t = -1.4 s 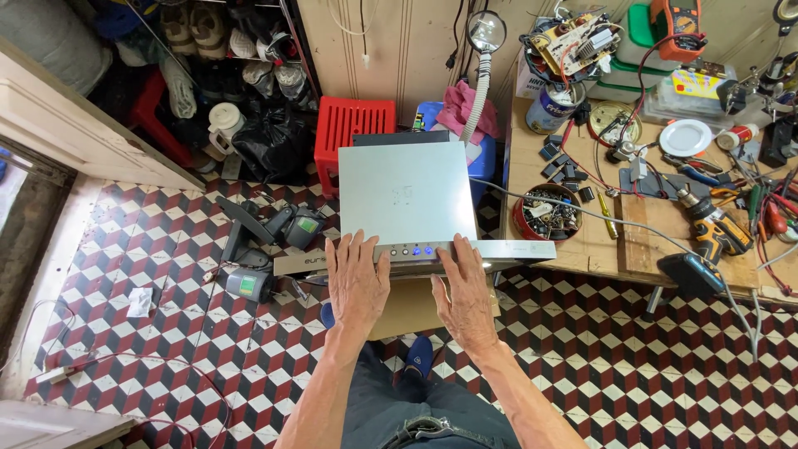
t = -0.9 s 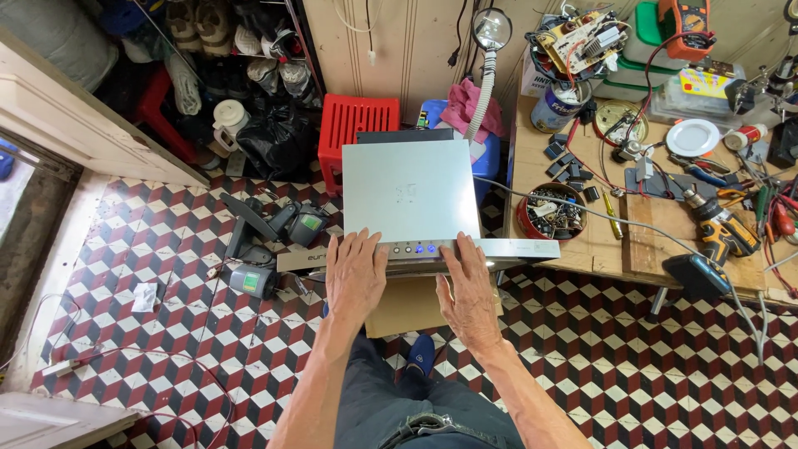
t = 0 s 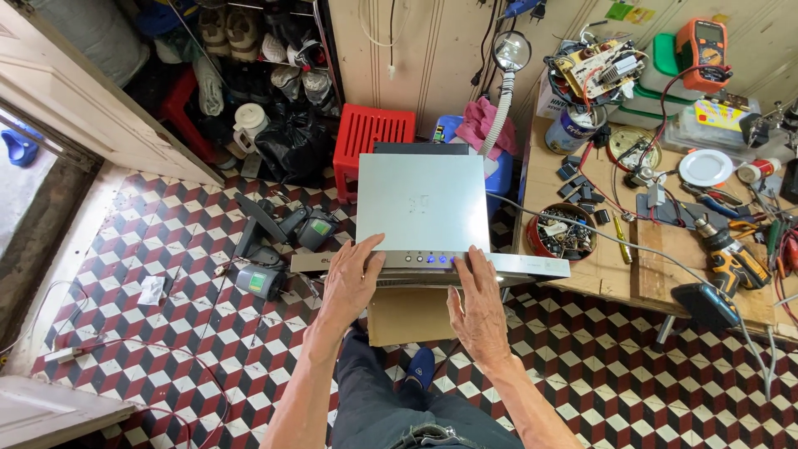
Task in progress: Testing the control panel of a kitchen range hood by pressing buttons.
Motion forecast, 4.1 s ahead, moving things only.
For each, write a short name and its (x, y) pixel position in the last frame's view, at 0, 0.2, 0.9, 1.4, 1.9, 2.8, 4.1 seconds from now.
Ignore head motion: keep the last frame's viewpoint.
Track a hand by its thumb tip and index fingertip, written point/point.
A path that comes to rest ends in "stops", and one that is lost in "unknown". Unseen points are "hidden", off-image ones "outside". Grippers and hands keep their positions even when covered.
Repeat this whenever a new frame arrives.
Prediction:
right hand: (452, 290)/(457, 256) (452, 291)/(461, 256) (445, 292)/(446, 258) (450, 291)/(457, 255) (452, 292)/(456, 257) (454, 291)/(456, 256) (471, 292)/(479, 254)

